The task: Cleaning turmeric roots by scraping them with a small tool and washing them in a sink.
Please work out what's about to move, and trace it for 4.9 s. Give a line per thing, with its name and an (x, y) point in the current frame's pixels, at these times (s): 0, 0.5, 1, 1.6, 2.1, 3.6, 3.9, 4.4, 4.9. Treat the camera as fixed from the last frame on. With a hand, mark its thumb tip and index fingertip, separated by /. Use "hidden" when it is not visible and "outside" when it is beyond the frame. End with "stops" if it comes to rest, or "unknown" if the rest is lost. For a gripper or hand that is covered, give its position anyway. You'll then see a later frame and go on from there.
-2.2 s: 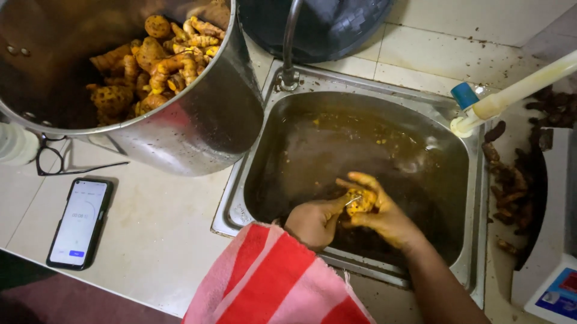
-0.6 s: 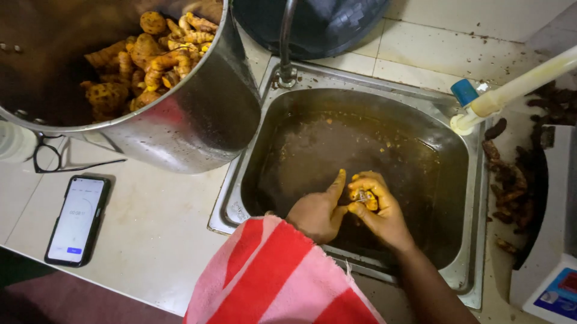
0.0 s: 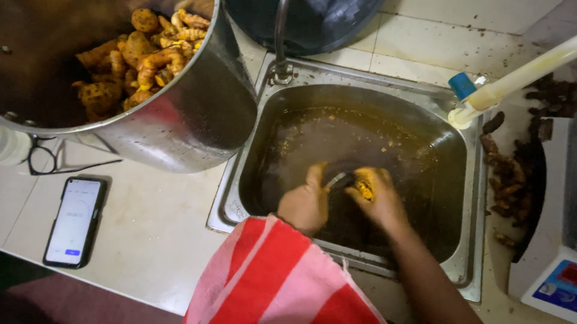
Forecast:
knobby turmeric root: (363, 189) (344, 199) (354, 193) (361, 193) (365, 189) (373, 182) (368, 184) (360, 187) (364, 193)
small metal scraping tool: (334, 181) (318, 189) (343, 208) (342, 199) (350, 197) (357, 178) (320, 183) (340, 197) (343, 207)
left hand: (328, 190)/(321, 166) (311, 201)/(308, 187) (334, 216)/(339, 194) (337, 204)/(348, 189) (348, 209)/(356, 185) (345, 192)/(356, 171) (311, 194)/(307, 193) (330, 206)/(340, 191) (341, 212)/(350, 194)
right hand: (347, 190)/(358, 172) (343, 212)/(336, 182) (346, 214)/(344, 177) (342, 202)/(351, 181) (345, 206)/(356, 177) (353, 186)/(366, 172) (364, 222)/(364, 200) (350, 205)/(355, 173) (348, 204)/(358, 182)

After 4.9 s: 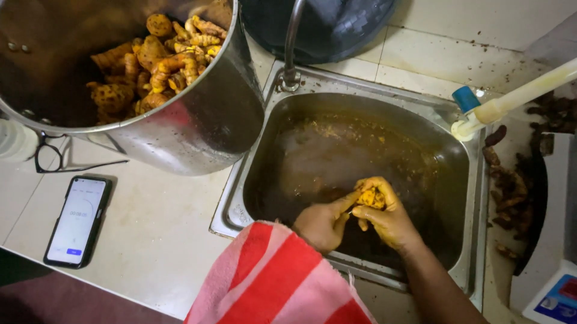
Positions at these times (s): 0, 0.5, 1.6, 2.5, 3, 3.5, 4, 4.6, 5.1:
knobby turmeric root: (371, 199) (384, 189) (371, 191) (366, 200) (367, 201) (359, 197) (365, 201) (377, 200) (380, 206)
small metal scraping tool: (350, 212) (362, 195) (345, 176) (349, 204) (341, 198) (334, 193) (347, 208) (362, 205) (365, 201)
left hand: (349, 216)/(358, 200) (352, 208)/(358, 185) (336, 191)/(334, 164) (339, 213)/(343, 196) (341, 222)/(343, 212) (325, 206)/(327, 197) (342, 218)/(350, 200) (350, 216)/(361, 204) (350, 213)/(363, 205)
right hand: (354, 209)/(366, 188) (391, 195)/(385, 175) (373, 198)/(369, 176) (376, 206)/(355, 183) (349, 210)/(356, 194) (350, 211)/(358, 184) (347, 212)/(353, 190) (354, 208)/(368, 191) (353, 206)/(365, 197)

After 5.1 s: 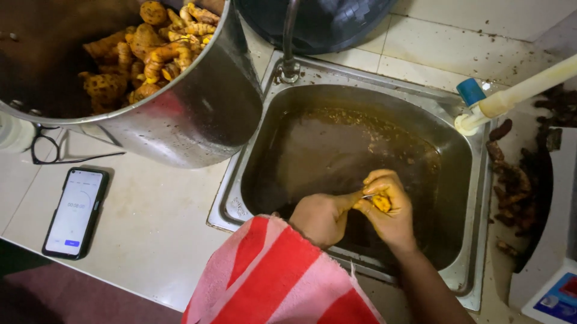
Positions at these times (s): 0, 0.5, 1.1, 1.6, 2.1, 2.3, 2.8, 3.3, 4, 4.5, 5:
knobby turmeric root: (380, 202) (382, 204) (388, 196) (378, 185) (365, 191) (368, 193) (370, 188) (368, 187) (365, 195) (364, 194) (360, 195)
small metal scraping tool: (366, 196) (367, 199) (371, 192) (334, 184) (353, 201) (354, 199) (357, 193) (360, 187) (344, 200) stops
left hand: (350, 209)/(364, 200) (347, 212)/(367, 197) (350, 208)/(364, 195) (316, 200)/(328, 184) (344, 208)/(354, 200) (346, 209)/(350, 207) (346, 209)/(348, 211) (345, 202)/(345, 199) (336, 209)/(339, 199) (337, 212)/(349, 189) (336, 213)/(342, 188)
right hand: (353, 202)/(366, 193) (358, 200)/(370, 193) (366, 196)/(380, 190) (406, 174)/(375, 167) (358, 200)/(360, 175) (359, 197)/(361, 185) (359, 198)/(370, 177) (357, 190)/(355, 175) (346, 213)/(357, 182) (351, 207)/(357, 185) (345, 206)/(352, 185)

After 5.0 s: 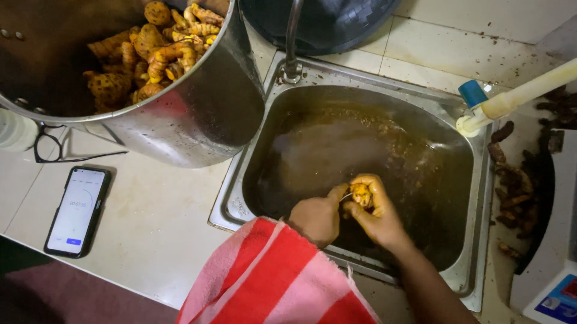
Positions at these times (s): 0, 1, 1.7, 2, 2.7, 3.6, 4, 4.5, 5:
knobby turmeric root: (361, 195) (372, 191) (373, 191) (379, 191) (383, 190) (381, 190) (393, 190) (390, 189) (387, 200)
small metal scraping tool: (346, 196) (358, 204) (361, 206) (362, 206) (366, 194) (372, 200) (375, 203) (370, 189) (373, 200)
left hand: (336, 213)/(342, 188) (352, 210)/(357, 203) (348, 212)/(354, 223) (352, 211)/(355, 223) (355, 206)/(362, 207) (354, 209)/(364, 209) (350, 212)/(351, 222) (347, 207)/(356, 203) (351, 217)/(364, 214)
right hand: (346, 206)/(352, 185) (393, 176)/(367, 167) (358, 211)/(374, 168) (361, 209)/(382, 167) (369, 197)/(392, 169) (364, 205)/(385, 166) (368, 208)/(403, 172) (363, 212)/(403, 170) (366, 211)/(392, 187)

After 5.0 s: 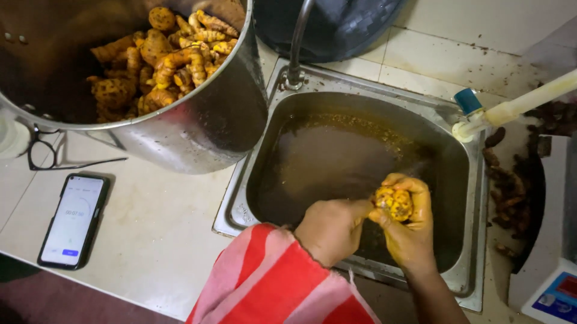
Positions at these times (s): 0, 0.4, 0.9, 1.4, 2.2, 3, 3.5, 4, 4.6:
knobby turmeric root: (393, 202) (395, 205) (396, 207) (398, 204) (368, 196) (382, 204) (397, 204) (380, 184) (362, 196)
small metal scraping tool: (379, 203) (384, 218) (377, 209) (358, 201) (332, 191) (368, 216) (363, 200) (358, 185) (340, 201)
left hand: (357, 220)/(370, 217) (360, 226)/(365, 231) (361, 225)/(366, 229) (358, 219)/(369, 219) (318, 205)/(328, 191) (344, 226)/(366, 220) (354, 228)/(373, 218) (344, 206)/(351, 191) (332, 213)/(337, 203)
right hand: (373, 214)/(398, 190) (380, 225)/(401, 188) (379, 219)/(397, 193) (378, 213)/(404, 190) (381, 192)/(358, 181) (364, 223)/(375, 189) (376, 217)/(398, 192) (365, 187)/(378, 169) (354, 212)/(358, 179)

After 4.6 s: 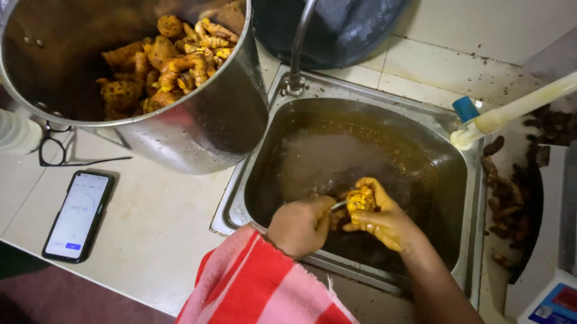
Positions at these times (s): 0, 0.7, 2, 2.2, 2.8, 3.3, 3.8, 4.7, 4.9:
knobby turmeric root: (360, 201) (373, 206) (366, 198) (371, 204) (381, 205) (368, 196) (363, 198) (372, 209) (377, 207)
small metal scraping tool: (338, 205) (351, 215) (347, 212) (352, 219) (362, 204) (347, 191) (338, 202) (360, 219) hidden
left hand: (330, 217)/(335, 207) (351, 221)/(359, 211) (336, 219)/(341, 201) (344, 225)/(353, 207) (349, 217)/(361, 205) (332, 210)/(343, 194) (330, 215)/(334, 202) (347, 230)/(362, 204) (351, 230)/(366, 211)
right hand: (351, 216)/(357, 184) (355, 219)/(369, 204) (352, 218)/(357, 186) (355, 223)/(366, 195) (358, 208)/(373, 200) (347, 202)/(361, 183) (356, 206)/(358, 183) (359, 226)/(371, 196) (364, 224)/(378, 209)

